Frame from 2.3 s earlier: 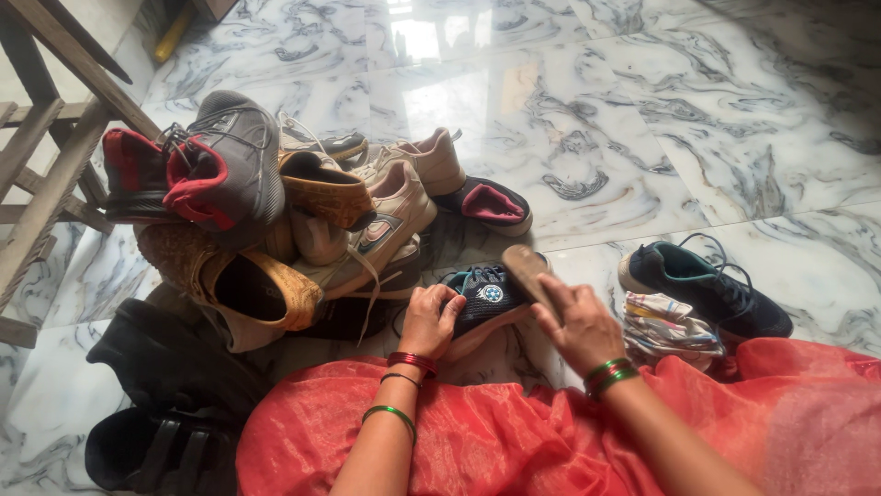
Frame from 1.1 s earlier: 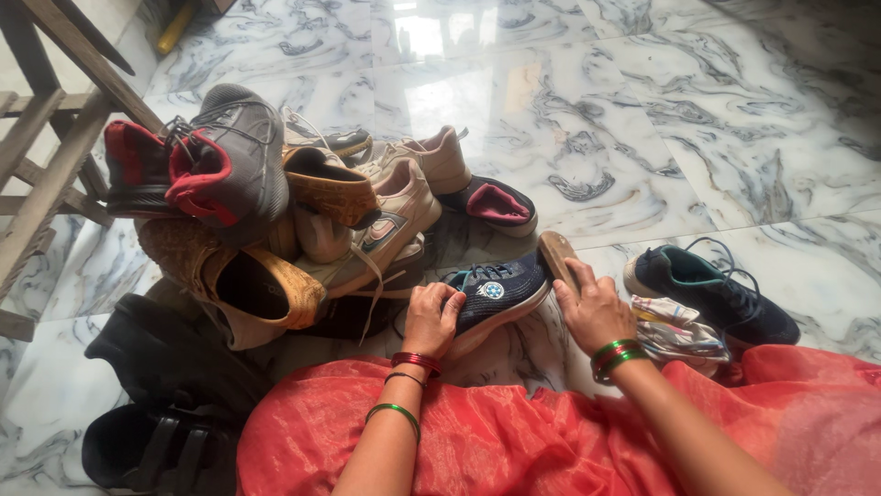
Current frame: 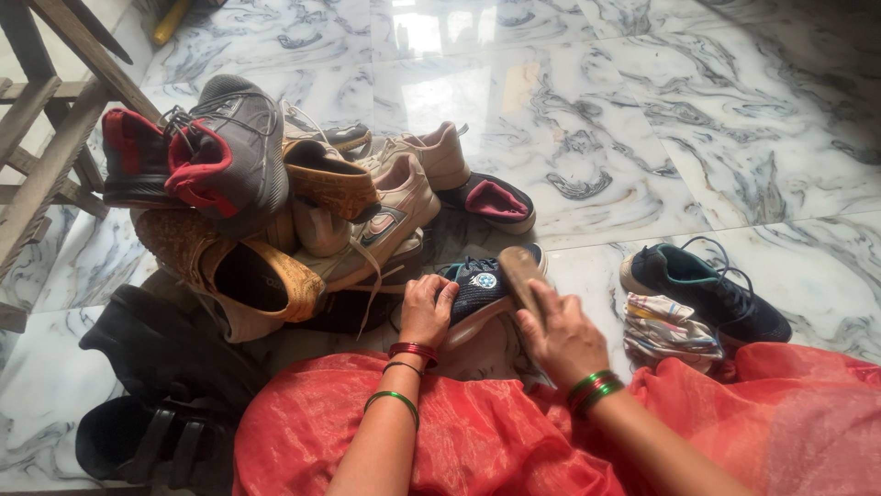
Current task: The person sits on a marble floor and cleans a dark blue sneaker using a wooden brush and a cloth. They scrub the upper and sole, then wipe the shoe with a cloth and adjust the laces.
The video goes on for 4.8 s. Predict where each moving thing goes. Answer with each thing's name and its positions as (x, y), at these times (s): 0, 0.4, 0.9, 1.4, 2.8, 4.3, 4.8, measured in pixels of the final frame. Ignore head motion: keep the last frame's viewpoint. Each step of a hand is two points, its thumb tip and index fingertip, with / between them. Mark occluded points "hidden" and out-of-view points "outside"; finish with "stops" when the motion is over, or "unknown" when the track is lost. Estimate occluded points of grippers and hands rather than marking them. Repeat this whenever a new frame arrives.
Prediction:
wooden shoe brush: (523, 282) (527, 273) (480, 280) (485, 275) (456, 307) (508, 286) (490, 302)
left hand: (455, 286)/(450, 291) (452, 283)/(449, 286) (448, 282)/(447, 281) (450, 285)/(450, 283) (400, 273)/(438, 275) (397, 274)/(454, 279) (393, 274)/(451, 281)
right hand: (524, 313)/(536, 282) (529, 302)/(540, 271) (487, 305)/(491, 276) (485, 287)/(494, 270) (466, 346)/(473, 304) (506, 320)/(526, 286) (496, 339)/(511, 305)

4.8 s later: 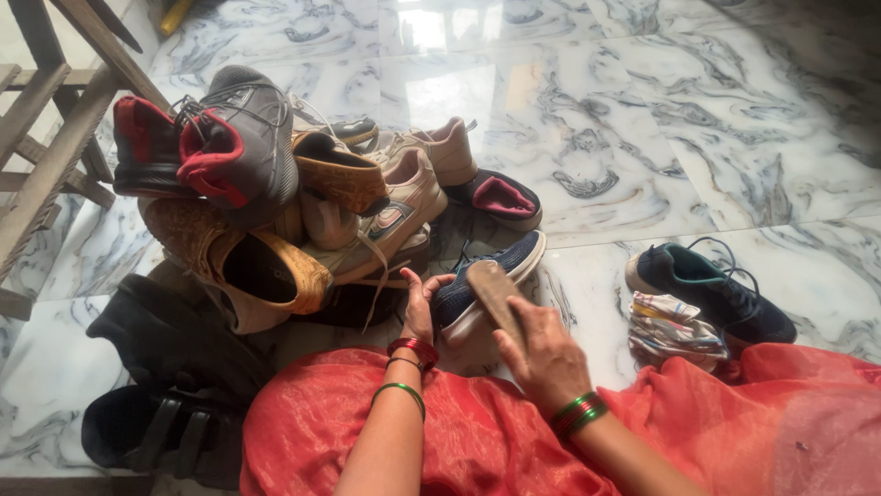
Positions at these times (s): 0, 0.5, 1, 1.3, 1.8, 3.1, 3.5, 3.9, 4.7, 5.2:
dark blue sneaker with white sole: (485, 282) (486, 280) (485, 279) (479, 286) (483, 282) (499, 302) (492, 295) (500, 280) stops
wooden shoe brush: (497, 299) (473, 326) (462, 324) (499, 278) (481, 284) (536, 274) (526, 277) (534, 269) (546, 269) (557, 263)
left hand: (400, 271)/(457, 278) (402, 272)/(456, 278) (401, 274)/(456, 279) (405, 273)/(460, 280) (408, 272)/(454, 279) (475, 269)/(474, 300) (457, 220)/(472, 255) (473, 205)/(483, 230) (477, 199)/(495, 225) (467, 199)/(486, 226)
right hand: (503, 335)/(518, 302) (485, 364)/(495, 325) (472, 357)/(478, 316) (498, 304)/(518, 271) (486, 310)/(501, 279) (544, 291)/(550, 266) (551, 297)/(539, 279) (551, 302)/(548, 265) (556, 300)/(559, 261) (560, 301)/(576, 257)

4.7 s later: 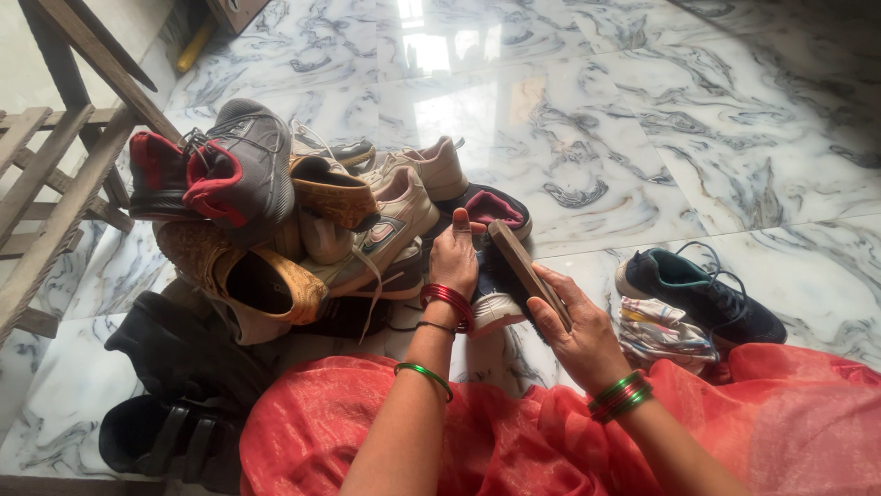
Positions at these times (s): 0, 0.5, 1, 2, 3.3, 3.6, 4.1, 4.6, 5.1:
dark blue sneaker with white sole: (491, 287) (487, 285) (479, 286) (464, 286) (440, 296) (443, 298) (491, 285) (504, 274) (515, 244)
wooden shoe brush: (523, 273) (537, 267) (513, 247) (509, 279) (514, 292) (532, 277) (536, 251) (536, 252) (522, 280)
left hand: (459, 208)/(482, 233) (451, 208)/(474, 234) (440, 210)/(475, 229) (429, 203)/(466, 225) (386, 220)/(430, 234) (386, 224)/(430, 238) (425, 226)/(476, 238) (452, 228)/(484, 220) (431, 225)/(467, 215)
right hand: (532, 302)/(537, 265) (540, 303)/(555, 261) (526, 291)/(529, 246) (514, 319)/(516, 264) (533, 328)/(517, 287) (539, 311)/(541, 275) (553, 267)/(555, 242) (531, 293)/(543, 254) (521, 333)/(531, 296)

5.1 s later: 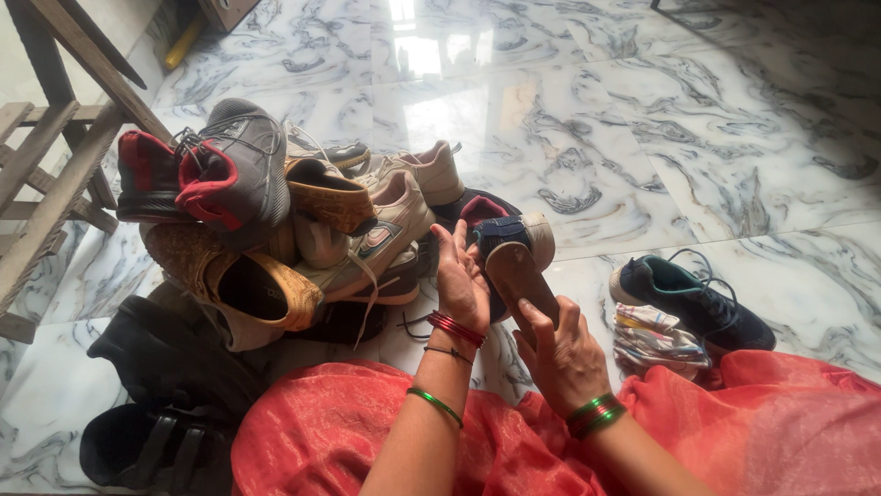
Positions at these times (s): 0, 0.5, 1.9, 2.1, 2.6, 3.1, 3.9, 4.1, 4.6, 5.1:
dark blue sneaker with white sole: (512, 248) (481, 244) (465, 251) (458, 254) (454, 253) (453, 258) (442, 273) (455, 281) (464, 284) (471, 291)
wooden shoe brush: (520, 284) (503, 314) (490, 296) (491, 303) (495, 316) (509, 327) (558, 317) (560, 312) (557, 271) (557, 271)
white patterned cloth: (661, 342) (661, 342) (661, 342) (661, 342) (661, 342) (661, 342) (661, 342) (661, 342) (637, 348) (635, 318)
left hand: (429, 229)/(464, 219) (397, 222)/(438, 203) (433, 228)/(431, 211) (433, 234)/(422, 215) (428, 238)/(407, 225) (432, 240)/(410, 226) (404, 259)/(388, 244) (413, 272)/(401, 253) (413, 279)/(408, 261) (426, 296)/(422, 283)
right hand: (518, 337)/(529, 300) (511, 362)/(515, 325) (491, 338)/(507, 299) (494, 346)/(506, 304) (498, 351)/(506, 306) (514, 359)/(512, 310) (548, 336)/(557, 296) (555, 325)/(570, 291) (613, 327)/(621, 304) (647, 308)/(649, 279)

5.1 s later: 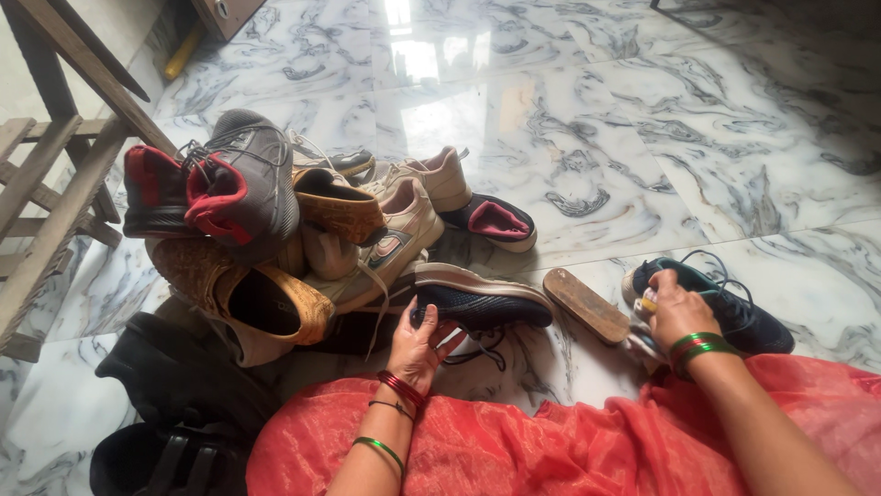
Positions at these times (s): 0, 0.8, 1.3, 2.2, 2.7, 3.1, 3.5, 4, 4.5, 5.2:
dark blue sneaker with white sole: (479, 299) (499, 307) (501, 309) (483, 308) (466, 308) (464, 309) (464, 310) (467, 310) (470, 309) (478, 310)
white patterned cloth: (647, 325) (581, 307) (596, 291) (531, 272) (523, 284) (522, 282) (526, 283) (530, 284) (536, 283) (543, 283)
left hand: (433, 305)/(428, 291) (450, 313)/(448, 317) (455, 316)/(430, 324) (462, 315)/(422, 295) (466, 316)/(426, 289) (466, 318)/(435, 275) stops
right hand: (657, 313)/(658, 284) (574, 340)/(575, 288) (610, 312)/(598, 272) (528, 292)/(527, 258) (462, 308)/(455, 293) (468, 308)/(456, 293) (471, 307)/(459, 294) (475, 304)/(466, 294) (481, 303)/(473, 292) (496, 299)/(488, 293)

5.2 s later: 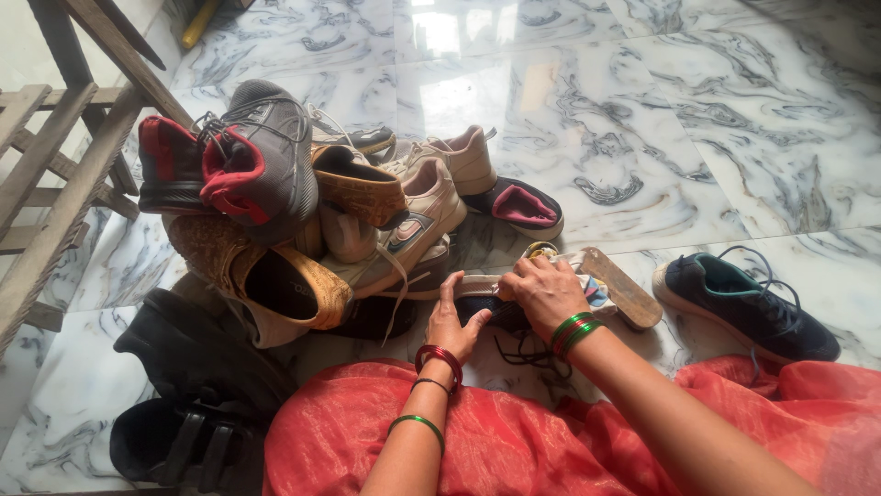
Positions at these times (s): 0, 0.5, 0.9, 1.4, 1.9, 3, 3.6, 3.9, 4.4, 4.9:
dark blue sneaker with white sole: (498, 303) (502, 303) (505, 303) (508, 303) (510, 304) (516, 302) (525, 301) (533, 298) stops
white patterned cloth: (571, 278) (579, 277) (586, 276) (590, 274) (598, 274) (602, 263) (606, 262) (602, 262) (605, 262) (612, 266)
left hand: (490, 313)/(458, 271) (488, 314)/(456, 273) (488, 314)/(455, 273) (488, 314)/(455, 273) (486, 314)/(455, 274) (485, 315)/(454, 275) (501, 311)/(471, 266) (551, 312)/(527, 268) stops
right hand: (518, 293)/(510, 287) (523, 293)/(515, 290) (536, 295)/(522, 289) (538, 293)/(526, 291) (549, 291)/(537, 291) (579, 286)/(566, 279) (588, 293)/(573, 278) (573, 293)/(567, 280) (574, 291)/(569, 277) (586, 293)/(574, 276)

